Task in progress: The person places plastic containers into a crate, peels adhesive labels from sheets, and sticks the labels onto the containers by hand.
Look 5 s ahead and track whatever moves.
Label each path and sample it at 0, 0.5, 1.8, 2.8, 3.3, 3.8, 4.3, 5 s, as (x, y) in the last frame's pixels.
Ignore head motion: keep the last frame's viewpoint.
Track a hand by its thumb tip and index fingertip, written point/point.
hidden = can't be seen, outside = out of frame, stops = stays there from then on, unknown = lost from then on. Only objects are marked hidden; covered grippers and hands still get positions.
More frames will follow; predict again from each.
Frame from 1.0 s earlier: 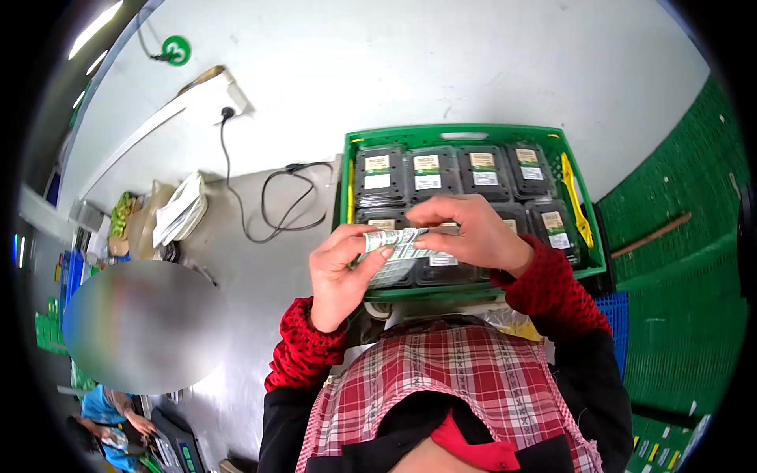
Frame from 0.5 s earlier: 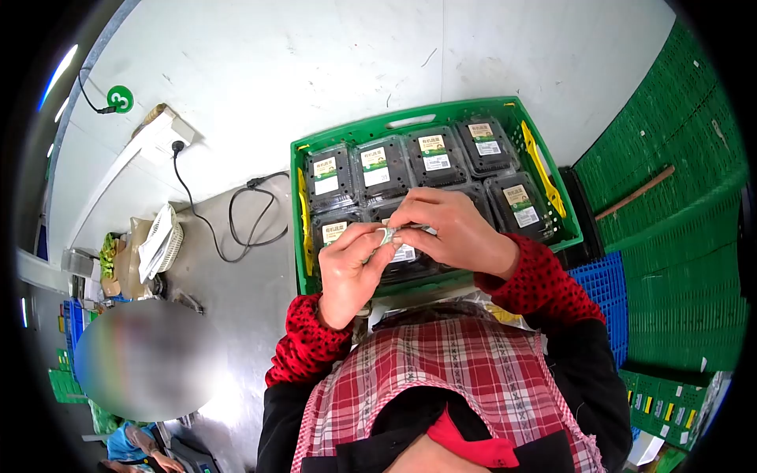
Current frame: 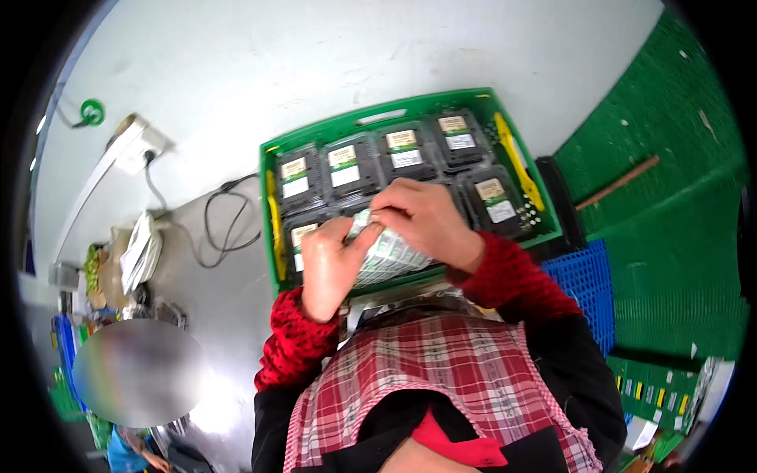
white sheet of small green stickers: (384, 252) (416, 249) (240, 346) (259, 344) (283, 329) (314, 295) (241, 282) (213, 260)
left hand: (374, 229)/(352, 240) (391, 250)/(388, 234) (227, 336)/(219, 330) (250, 311)/(249, 309) (278, 299)/(272, 295) (297, 261)/(295, 274) (192, 269)/(200, 270) (239, 272)/(228, 268)
right hand: (380, 212)/(379, 207) (492, 188)/(491, 186) (305, 248)/(304, 225) (297, 296)/(287, 276) (329, 285)/(315, 264) (327, 260)/(319, 256) (456, 132)/(467, 127) (349, 156)/(348, 139)

